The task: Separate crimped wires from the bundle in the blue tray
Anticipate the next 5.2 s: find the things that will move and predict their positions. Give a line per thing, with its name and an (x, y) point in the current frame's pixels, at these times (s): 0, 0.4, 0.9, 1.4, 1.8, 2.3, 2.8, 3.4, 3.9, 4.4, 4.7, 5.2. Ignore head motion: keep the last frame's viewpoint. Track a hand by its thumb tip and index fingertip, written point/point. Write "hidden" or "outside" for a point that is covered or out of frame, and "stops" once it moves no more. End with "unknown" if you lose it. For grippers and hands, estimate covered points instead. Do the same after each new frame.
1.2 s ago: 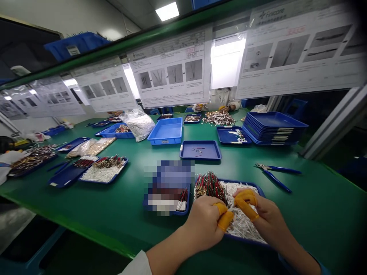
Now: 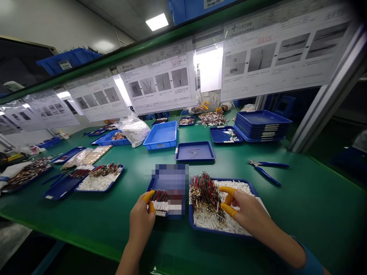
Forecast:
bunch of crimped wires: hidden hidden (222, 202) (223, 199) (222, 201) (221, 198) (224, 198) (229, 204) (233, 207) (233, 210) (224, 201) (222, 200)
left hand: (150, 203)/(153, 192) (149, 207)/(153, 193) (174, 202)/(181, 191) (232, 214)/(220, 209) (217, 210)/(213, 205) (220, 208)/(218, 206) (226, 208)/(223, 210) (230, 216)/(226, 217) (233, 222)/(230, 223) (234, 221)/(230, 225) (224, 205)/(221, 210) (225, 205)/(223, 210)
right hand: (226, 204)/(229, 206) (222, 213)/(227, 214) (229, 209)/(226, 207) (227, 198)/(223, 183) (228, 193)/(227, 180) (220, 204)/(220, 202) (228, 195)/(226, 195) (230, 191)/(228, 190) (231, 191)/(230, 193) (236, 185)/(233, 185) (236, 207)/(232, 204) (234, 201)/(232, 203)

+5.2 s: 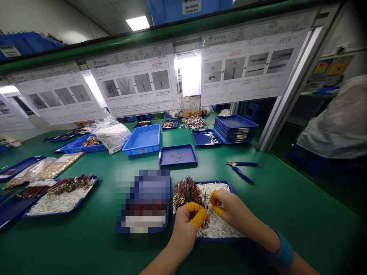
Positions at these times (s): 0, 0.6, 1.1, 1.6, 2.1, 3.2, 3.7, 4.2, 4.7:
bunch of crimped wires: (206, 207) (207, 207) (208, 204) (210, 205) (209, 206) (214, 211) (213, 211) (216, 215) (216, 215)
left hand: (209, 213)/(207, 217) (213, 217)/(211, 210) (210, 213)/(207, 211) (211, 215)/(207, 217) (211, 215)/(207, 217) (215, 225)/(211, 224) (213, 225)/(210, 224) (220, 234)/(212, 235) (218, 237)/(215, 237)
right hand: (217, 205)/(215, 207) (207, 206)/(205, 201) (220, 189)/(217, 178) (220, 188)/(219, 176) (218, 191)/(217, 178) (221, 189)/(218, 177) (218, 194)/(213, 183) (220, 189)/(217, 178) (221, 191)/(217, 180)

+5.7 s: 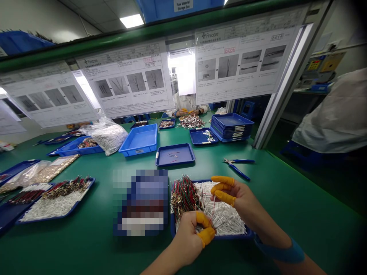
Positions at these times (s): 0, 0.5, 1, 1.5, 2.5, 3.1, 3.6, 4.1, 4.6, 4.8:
bunch of crimped wires: (213, 214) (213, 214) (210, 213) (206, 205) (207, 210) (204, 209) (203, 205) (202, 207) (203, 208) (205, 211)
left hand: (215, 234)/(211, 234) (215, 234)/(211, 235) (213, 229)/(212, 231) (209, 217)/(207, 218) (211, 218)/(209, 218) (213, 224)/(211, 227) (211, 216)/(205, 215) (206, 216)/(206, 220) (210, 221)/(210, 225) (210, 220)/(211, 224)
right hand: (214, 192)/(211, 180) (214, 191)/(213, 180) (210, 211)/(203, 197) (206, 209)/(201, 206) (205, 207)/(205, 207) (203, 215)/(203, 212) (205, 205)/(205, 207) (203, 206)/(201, 210) (204, 210)/(207, 212) (206, 207)/(208, 214)

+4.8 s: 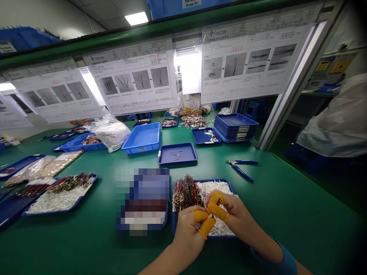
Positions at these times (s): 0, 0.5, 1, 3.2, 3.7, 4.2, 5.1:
bunch of crimped wires: (208, 210) (211, 211) (133, 226) hidden hidden hidden hidden
bunch of crimped wires: hidden hidden hidden hidden (198, 202) (197, 204) (207, 209)
left hand: (213, 220)/(214, 224) (213, 221)/(213, 227) (136, 221)/(141, 215) (200, 199)/(201, 196) (195, 193)/(198, 194) (201, 200)/(199, 197) (209, 220)/(204, 226)
right hand: (210, 207)/(212, 213) (218, 200)/(217, 209) (212, 206)/(205, 202) unknown

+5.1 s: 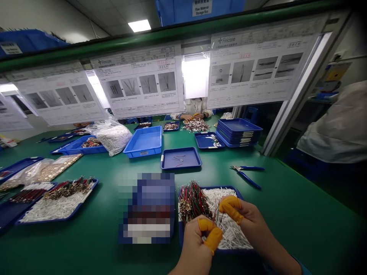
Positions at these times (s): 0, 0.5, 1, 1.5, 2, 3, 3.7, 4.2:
bunch of crimped wires: (218, 219) (223, 222) (226, 227) (227, 228) (219, 221) (219, 219) (218, 215) (223, 219)
left hand: (221, 232)/(216, 239) (225, 237)/(222, 245) (226, 239)/(221, 249) (228, 245)/(220, 254) (220, 232)/(215, 239) (224, 232)/(221, 218) (221, 229)/(219, 231) (224, 237)/(222, 241)
right hand: (223, 206)/(224, 215) (223, 206)/(223, 210) (224, 213)/(223, 217) (225, 214)/(224, 216) (225, 217)/(223, 217) (217, 216)/(214, 203) (232, 197)/(229, 186) (232, 197)/(230, 187)

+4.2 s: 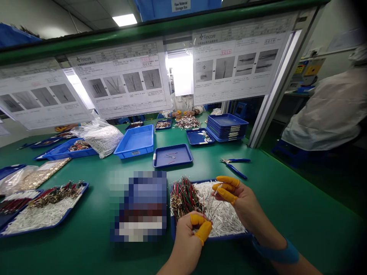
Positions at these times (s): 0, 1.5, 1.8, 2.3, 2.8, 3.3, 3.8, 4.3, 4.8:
left hand: (211, 226)/(209, 230) (208, 222)/(207, 224) (208, 220)/(207, 223) (207, 222)/(207, 223) (216, 233)/(208, 239) (215, 233)/(209, 239) (210, 224)/(210, 227) (214, 223)/(216, 228) (214, 228)/(211, 221)
right hand: (217, 189)/(216, 180) (216, 192)/(214, 187) (218, 191)/(215, 186) (210, 205)/(204, 192) (214, 195)/(211, 189) (213, 201)/(209, 196) (207, 209)/(202, 206) (204, 217)/(196, 211) (206, 209)/(205, 208)

